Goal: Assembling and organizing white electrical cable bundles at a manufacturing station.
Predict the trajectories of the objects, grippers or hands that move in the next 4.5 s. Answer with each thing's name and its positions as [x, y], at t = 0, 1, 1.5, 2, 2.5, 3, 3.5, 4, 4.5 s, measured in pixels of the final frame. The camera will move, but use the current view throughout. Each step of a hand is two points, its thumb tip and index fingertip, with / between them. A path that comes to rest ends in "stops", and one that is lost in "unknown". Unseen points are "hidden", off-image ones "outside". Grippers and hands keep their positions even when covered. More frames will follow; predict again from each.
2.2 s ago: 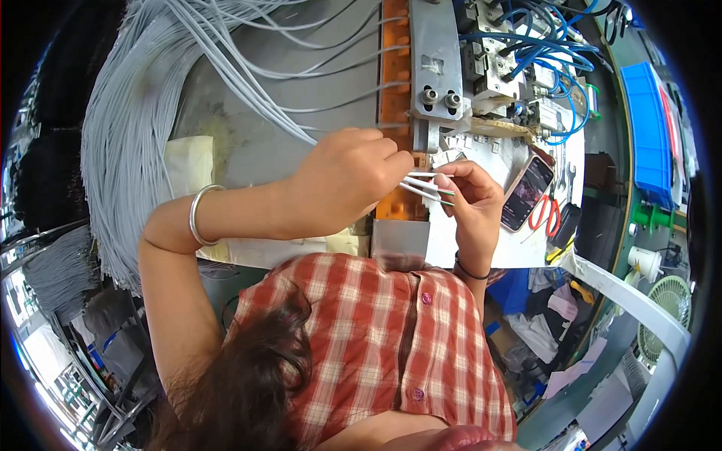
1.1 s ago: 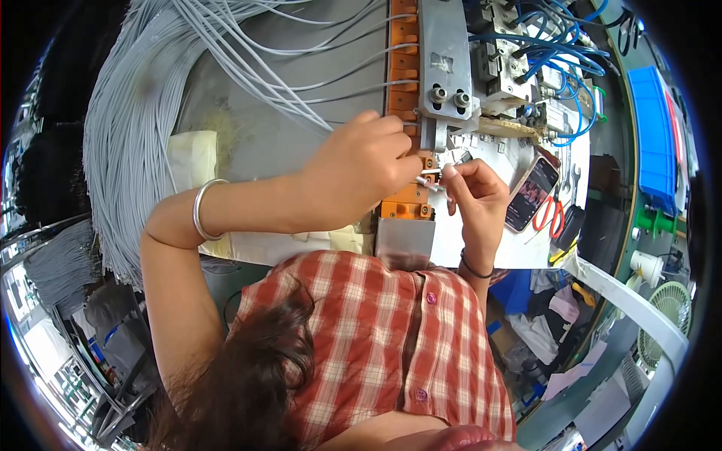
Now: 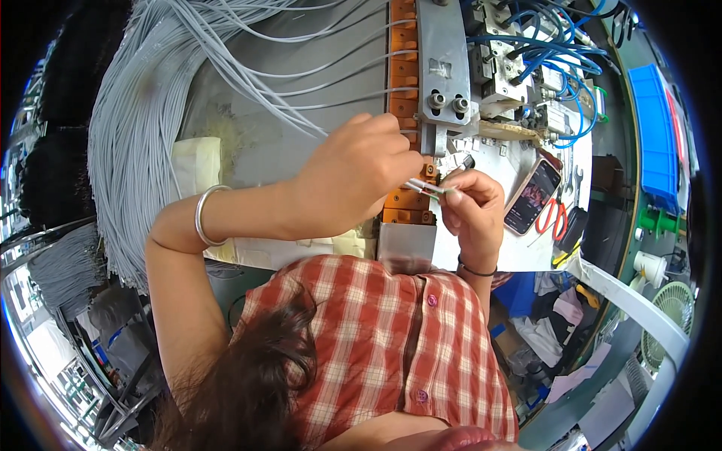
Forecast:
small bunch of a few white cables: [287, 112] [277, 113] [276, 114] [274, 111] [285, 110] [279, 112] [277, 113] [274, 107] [269, 121]
left hand: [382, 176]/[399, 173] [389, 179]/[402, 173] [390, 183]/[402, 172] [386, 175]/[394, 172] [394, 185]/[400, 180] [386, 184]/[399, 178] [398, 188]/[402, 179] [401, 177]/[402, 172] [393, 185]/[399, 180]

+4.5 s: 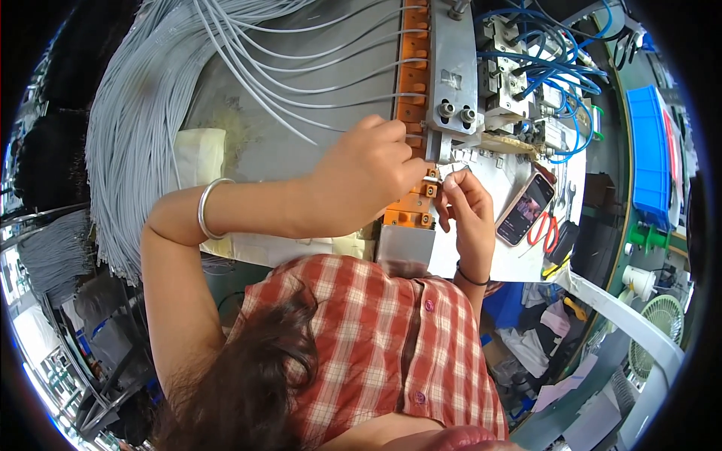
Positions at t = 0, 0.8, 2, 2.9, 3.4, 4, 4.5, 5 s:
thick bundle of white cables: hidden [165, 12] [128, 68] outside hidden hidden hidden hidden
left hand: [395, 186]/[401, 181] outside [90, 142]/[90, 159] [211, 3]/outside unknown
right hand: [449, 178]/[447, 185] [391, 160]/[393, 157] [153, 46]/[170, 6] [161, 39]/[177, 4] stops

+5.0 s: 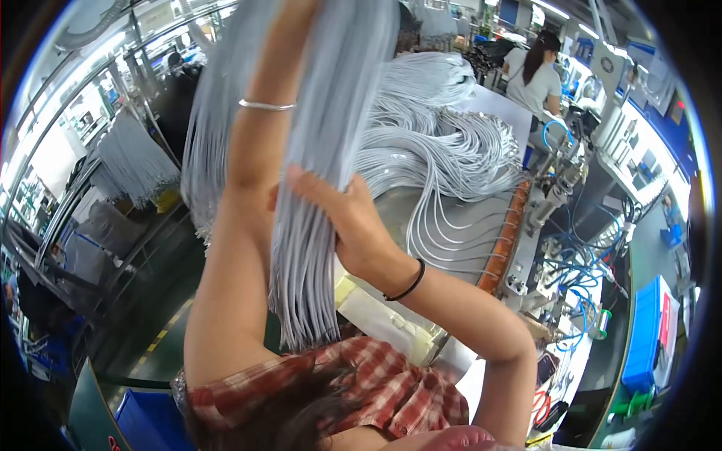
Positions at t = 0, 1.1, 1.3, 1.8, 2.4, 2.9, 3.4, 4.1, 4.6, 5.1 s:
thick bundle of white cables: [344, 62] [400, 174] [395, 175] [396, 172] [402, 174] [390, 175] stops
handful of white cables: hidden hidden hidden hidden hidden [448, 233] [451, 228] [440, 239] [440, 242] [441, 248]
left hand: [422, 107]/[433, 102] [440, 144]/[434, 147] [434, 144]/[427, 136] [427, 123]/[423, 129] [442, 140]/[419, 122] [399, 301]/[400, 292] [444, 291]/[449, 291] [457, 307]/[468, 305] [457, 313]/[465, 311] [457, 319]/[463, 317]
right hand: [298, 173]/[286, 180] [272, 345]/[292, 338] [310, 292]/[295, 282] [314, 345]/[324, 347] [411, 188]/[413, 191] [428, 305]/[431, 291] [476, 343]/[481, 327] [500, 332]/[499, 329] [496, 332]/[496, 330] [491, 334]/[490, 338]

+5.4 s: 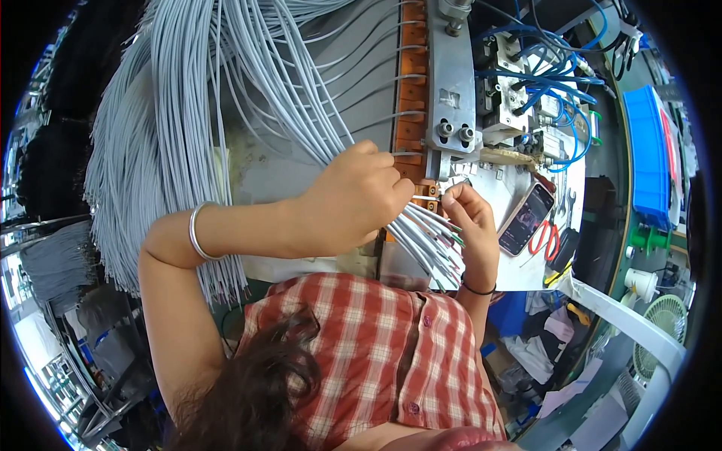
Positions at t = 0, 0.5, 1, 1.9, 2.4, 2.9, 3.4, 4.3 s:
right hand: [446, 197]/[443, 205] [449, 203]/[452, 195] [454, 201]/[453, 198] [448, 192]/[448, 198] [450, 205]/[451, 196] [456, 207]/[453, 205] [451, 203]/[452, 206] [445, 202]/[452, 207]

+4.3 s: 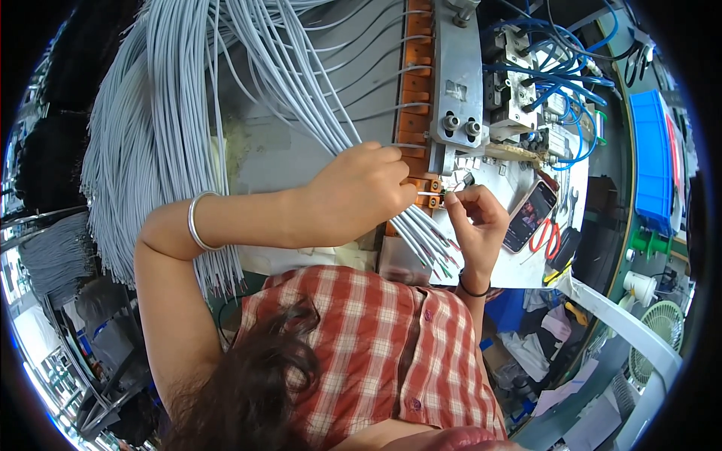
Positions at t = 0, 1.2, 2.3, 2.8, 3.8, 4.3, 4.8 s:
left hand: [383, 201]/[388, 199] [384, 199]/[391, 197] [386, 202]/[398, 200] [384, 198]/[398, 195] stops

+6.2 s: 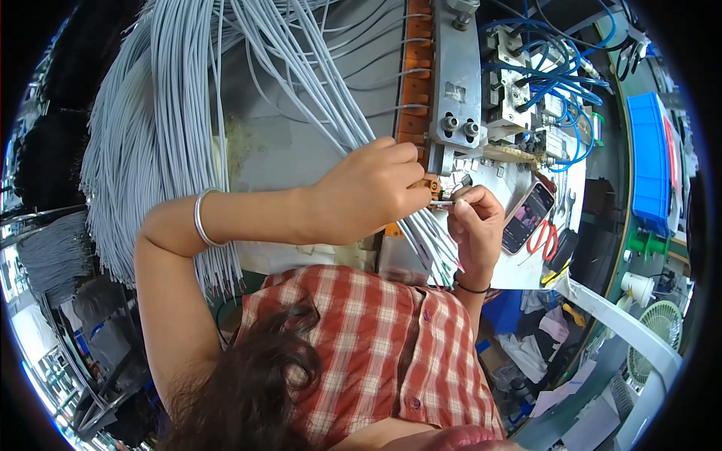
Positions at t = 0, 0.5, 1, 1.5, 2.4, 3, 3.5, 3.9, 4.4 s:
handful of white cables: [335, 110] [323, 110] [317, 110] [319, 111] [313, 113] [308, 110] [305, 108] [316, 111] [317, 113]
left hand: [398, 202]/[407, 197] [387, 199]/[396, 195] [388, 203]/[402, 196] [385, 197]/[400, 196] [394, 197]/[402, 195] [385, 199]/[402, 193] [381, 198]/[393, 197] [387, 200]/[401, 196] [393, 202]/[401, 200]
right hand: [456, 199]/[457, 200] [449, 197]/[448, 204] [451, 199]/[455, 187] [452, 205]/[452, 202] [449, 198]/[449, 192] [456, 197]/[455, 195] [456, 198]/[453, 193] [456, 216]/[451, 209] [451, 197]/[453, 200]

